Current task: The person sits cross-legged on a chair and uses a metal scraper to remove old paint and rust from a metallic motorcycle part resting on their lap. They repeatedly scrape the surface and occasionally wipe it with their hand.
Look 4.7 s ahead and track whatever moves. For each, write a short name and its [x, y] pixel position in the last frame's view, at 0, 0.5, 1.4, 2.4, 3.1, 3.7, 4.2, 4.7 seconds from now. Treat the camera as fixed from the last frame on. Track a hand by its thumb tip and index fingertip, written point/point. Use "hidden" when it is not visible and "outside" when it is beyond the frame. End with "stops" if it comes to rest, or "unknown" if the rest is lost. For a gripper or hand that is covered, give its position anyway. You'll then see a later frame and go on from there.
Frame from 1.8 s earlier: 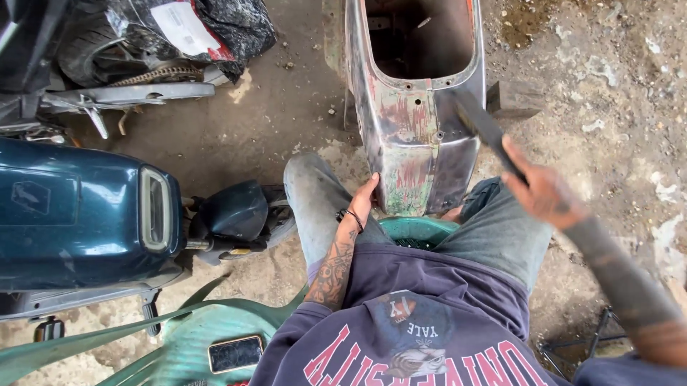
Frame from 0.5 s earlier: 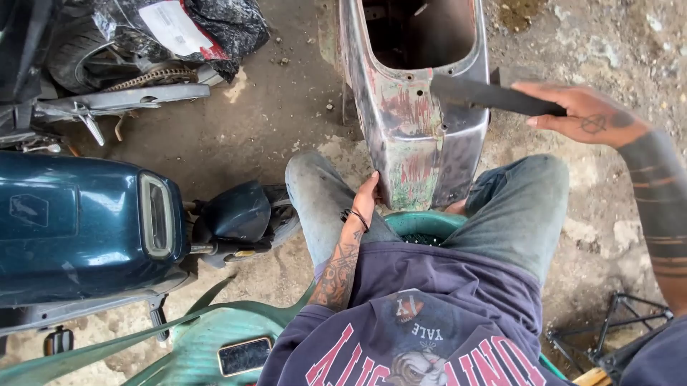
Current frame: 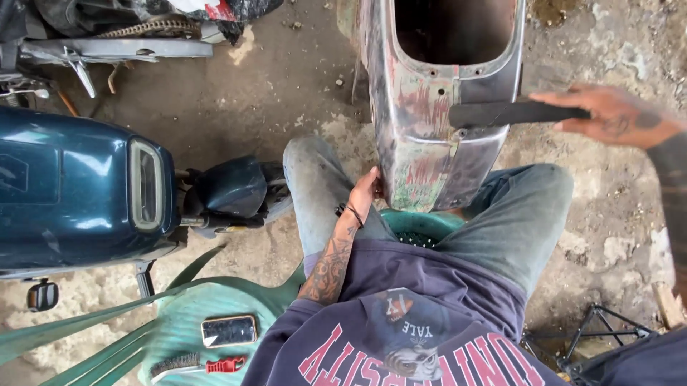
black-handled wire brush: [517, 113] [534, 114] [556, 137] [536, 163] [517, 149] [503, 158] [546, 156] [535, 161]
left hand: [375, 167]/[380, 181] [355, 162]/[375, 171] [357, 161]/[374, 164] stops
right hand: [550, 128]/[524, 93] [559, 148]/[534, 145] [527, 169]/[550, 149] [513, 193]/[528, 167] [507, 187]/[532, 163] [501, 197]/[519, 168] [529, 198]/[530, 182] [516, 192]/[507, 182]

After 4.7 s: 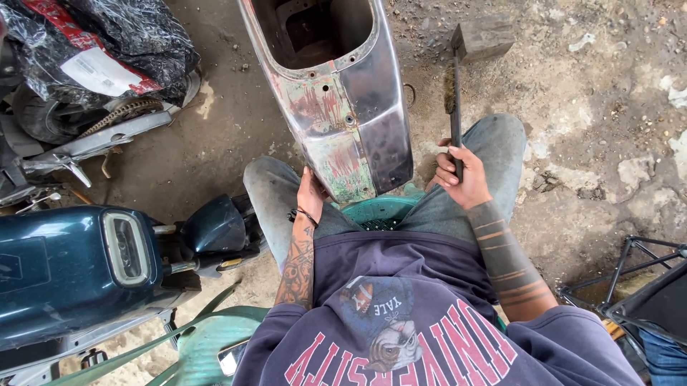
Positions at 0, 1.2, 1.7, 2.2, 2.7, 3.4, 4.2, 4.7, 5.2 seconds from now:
black-handled wire brush: [455, 116] [451, 115] [464, 105] [504, 99] [452, 134] [421, 79] [431, 102] [461, 107] [451, 84]
right hand: [448, 150]/[439, 144] [432, 135]/[432, 144] [442, 140]/[450, 132] [483, 136]/[485, 130] [473, 171]/[428, 153] [418, 120]/[419, 114] [435, 144]/[431, 136] [456, 144]/[445, 127] [431, 140]/[432, 131]

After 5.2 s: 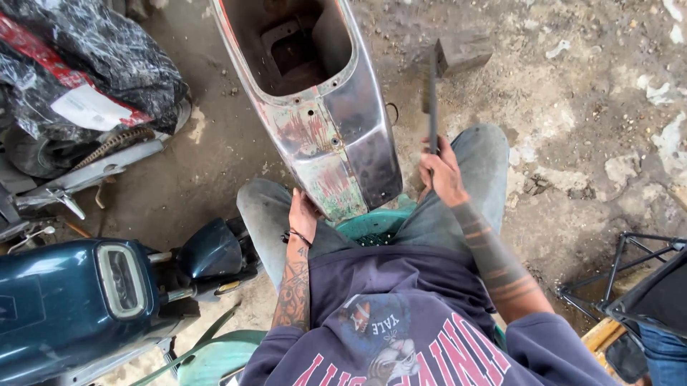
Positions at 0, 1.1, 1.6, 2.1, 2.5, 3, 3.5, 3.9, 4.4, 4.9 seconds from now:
black-handled wire brush: [433, 107] [433, 109] [409, 146] [426, 192] [378, 182] [316, 164] [355, 184] [321, 173] [280, 163] [274, 163]
left hand: [296, 192]/[315, 183] [295, 194]/[314, 185] [297, 191]/[318, 186] [306, 191]/[319, 185] [309, 191]/[322, 188] [311, 192]/[323, 189] [315, 192]/[323, 188] stops
right hand: [418, 160]/[418, 152] [423, 159]/[425, 151] [422, 184]/[415, 184] [435, 232]/[448, 196] [407, 210]/[386, 185] [358, 200]/[329, 173] [387, 219]/[362, 190] [349, 222]/[329, 175] [303, 212]/[291, 163] [295, 212]/[281, 164]

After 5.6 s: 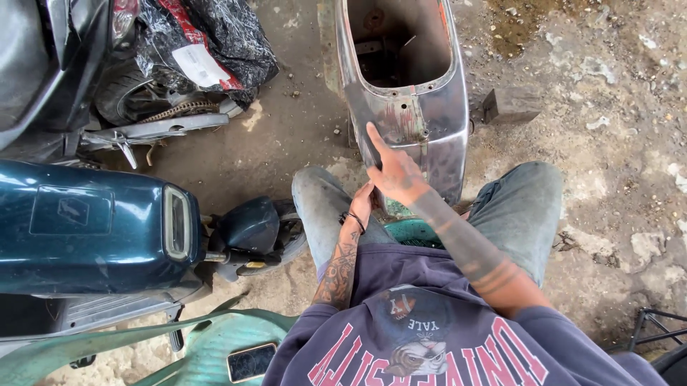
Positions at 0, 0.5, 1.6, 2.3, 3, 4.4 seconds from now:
black-handled wire brush: [368, 123] [410, 163] [376, 95] [357, 97] [362, 106] [393, 140]
right hand: [375, 172]/[370, 130] [419, 204]/[418, 157] [378, 140]/[384, 100] [369, 136]/[366, 95] [374, 148]/[371, 105] [405, 182]/[397, 138]

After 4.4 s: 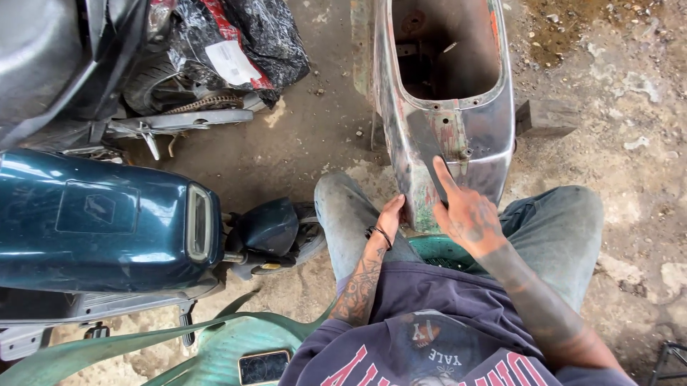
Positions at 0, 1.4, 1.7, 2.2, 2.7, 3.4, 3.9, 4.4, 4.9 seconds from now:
black-handled wire brush: [432, 158] [424, 170] [397, 112] [436, 168] [410, 135] [408, 129] [404, 116] [415, 162] [416, 153]
right hand: [442, 203]/[436, 156] [434, 216]/[428, 169] [405, 155]/[401, 110] [449, 218]/[444, 170] [421, 181]/[416, 135] [418, 173]/[416, 130] [413, 162]/[410, 119] [426, 208]/[422, 160] [425, 200]/[422, 152]

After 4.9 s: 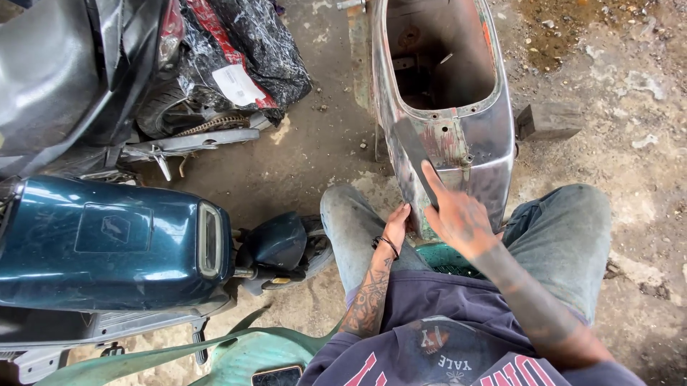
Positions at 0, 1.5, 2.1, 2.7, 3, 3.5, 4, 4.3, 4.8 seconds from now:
black-handled wire brush: [420, 163] [584, 140] [571, 170] [467, 185] [434, 147] [443, 165] [441, 171] [419, 128] [424, 133]
left hand: [409, 203]/[417, 204] [436, 198]/[424, 169] [424, 143]/[410, 110] [434, 206]/[411, 194] [434, 208]/[418, 203] stops
right hand: [431, 209]/[426, 161] [572, 185]/[590, 135] [565, 193]/[569, 158] [493, 226]/[482, 181] [438, 185]/[439, 149] [447, 206]/[448, 168] [445, 213]/[448, 174] [422, 171]/[426, 136] [428, 176]/[431, 140]

